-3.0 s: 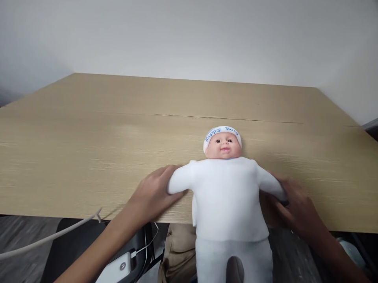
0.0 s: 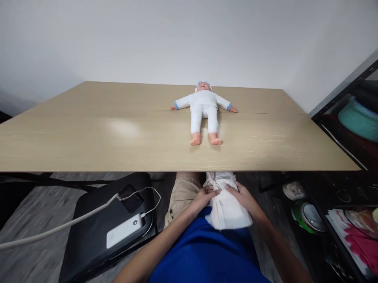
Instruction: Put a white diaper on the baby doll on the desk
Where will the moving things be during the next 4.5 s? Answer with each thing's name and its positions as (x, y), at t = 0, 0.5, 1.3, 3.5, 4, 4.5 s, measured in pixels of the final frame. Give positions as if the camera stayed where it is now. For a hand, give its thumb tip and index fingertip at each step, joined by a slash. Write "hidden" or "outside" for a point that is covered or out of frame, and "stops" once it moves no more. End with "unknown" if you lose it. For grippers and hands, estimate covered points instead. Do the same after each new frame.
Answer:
baby doll in white outfit: (204, 105) (204, 105) (204, 105) (205, 95) (199, 98) (201, 105)
white diaper: (227, 203) (215, 180) (206, 182) hidden (197, 122) (197, 122)
left hand: (224, 192)/(220, 192) (213, 193)/(201, 174) (206, 196)/(197, 178) (207, 97)/(210, 88) (205, 110)/(207, 101) (192, 123)/(193, 117)
right hand: (226, 185)/(224, 184) (216, 181)/(220, 183) (198, 170)/(199, 154) unknown

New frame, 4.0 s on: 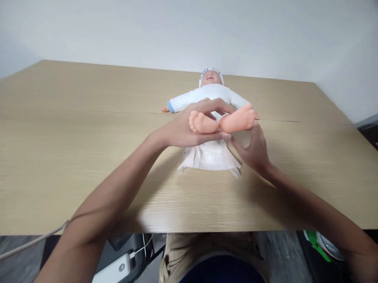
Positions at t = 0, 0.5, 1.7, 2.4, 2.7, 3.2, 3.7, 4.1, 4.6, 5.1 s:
baby doll in white outfit: (213, 102) (213, 110) (212, 130) stops
white diaper: (211, 152) (211, 152) (211, 145) (211, 114) (210, 117) (212, 136) (211, 144) stops
left hand: (231, 139)/(235, 118) (203, 154)/(203, 138) (199, 158)/(197, 153) (205, 89)/(193, 99) (204, 91)/(192, 104) (199, 108)/(193, 112) (234, 127)/(229, 122) (232, 133)/(229, 121) stops
right hand: (228, 137)/(235, 128) (238, 144)/(227, 136) (228, 159)/(224, 153) (227, 96)/(228, 104) (222, 99)/(227, 108) (235, 121)/(237, 125) (238, 137)/(243, 138) (239, 137)/(248, 143) (231, 120)/(237, 129) (231, 126)/(228, 121)

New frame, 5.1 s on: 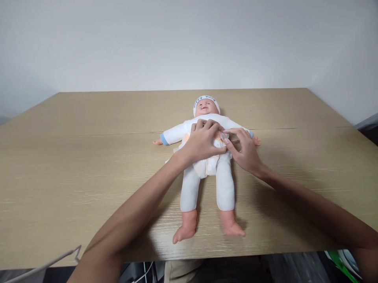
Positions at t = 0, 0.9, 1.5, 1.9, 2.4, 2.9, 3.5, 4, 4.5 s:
left hand: (225, 148)/(222, 136) (202, 144)/(202, 132) (179, 160)/(168, 161) (175, 148)/(165, 160) (187, 135)/(177, 148) (189, 130)/(187, 136) (192, 137)/(190, 138) (199, 182)/(200, 183) (206, 175)/(192, 178)
right hand: (226, 141)/(222, 136) (228, 151)/(216, 138) (188, 136)/(182, 130) (188, 153)/(187, 161) (194, 128)/(196, 135) (192, 135)/(202, 142) (198, 137)/(205, 136) (213, 165)/(205, 168) (217, 177)/(220, 178)

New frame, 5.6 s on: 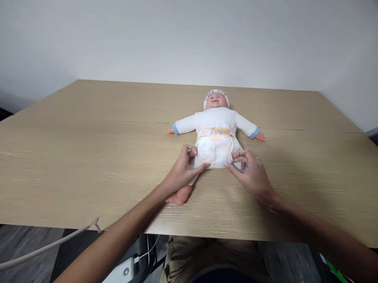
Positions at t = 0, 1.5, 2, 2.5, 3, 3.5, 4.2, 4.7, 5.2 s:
baby doll in white outfit: (216, 138) (216, 138) (216, 138) (216, 138) (216, 138) (215, 138) (230, 164) outside outside
white diaper: (216, 149) (216, 149) (217, 150) (216, 150) (216, 150) (215, 148) (236, 178) outside outside
left hand: (208, 163)/(196, 156) (208, 151)/(213, 154) (206, 152)/(203, 155) (200, 153)/(196, 153) (202, 143)/(209, 130) (192, 126)/(186, 122) (198, 156)/(188, 157) outside outside
right hand: (226, 163)/(235, 161) (224, 159)/(221, 156) (225, 161)/(228, 164) (233, 168)/(231, 161) (233, 149)/(226, 131) (241, 131)/(244, 120) (247, 142)/(243, 131) (253, 281)/(235, 245) outside

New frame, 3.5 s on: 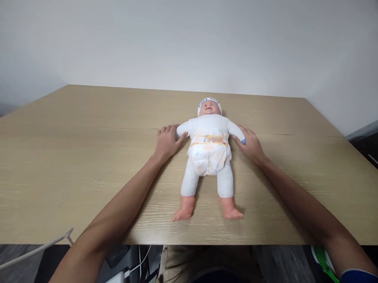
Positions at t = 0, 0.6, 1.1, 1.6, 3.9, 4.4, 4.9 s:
baby doll in white outfit: (209, 144) (223, 170) outside outside outside outside outside
white diaper: (209, 154) (228, 184) outside outside hidden (230, 219) hidden
left hand: (186, 133)/(180, 129) (191, 164)/(182, 164) outside outside outside outside outside
right hand: (234, 137)/(236, 126) (238, 149)/(234, 138) outside/(229, 252) outside unknown

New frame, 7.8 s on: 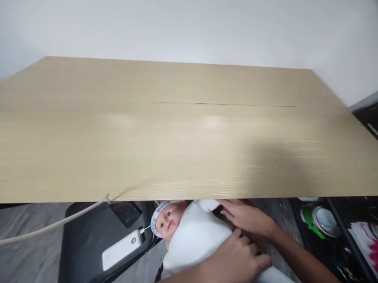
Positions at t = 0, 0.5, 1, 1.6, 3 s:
baby doll in white outfit: (216, 255) (216, 264) outside (227, 192) (209, 106)
left hand: (269, 280)/(271, 265) (176, 269)/(166, 260) outside/(171, 264) (188, 178)/(191, 158) (185, 98)/(177, 92)
right hand: (225, 209)/(209, 196) (220, 215)/(215, 211) (249, 244)/(237, 225) (256, 161)/(257, 155) (232, 100)/(236, 96)

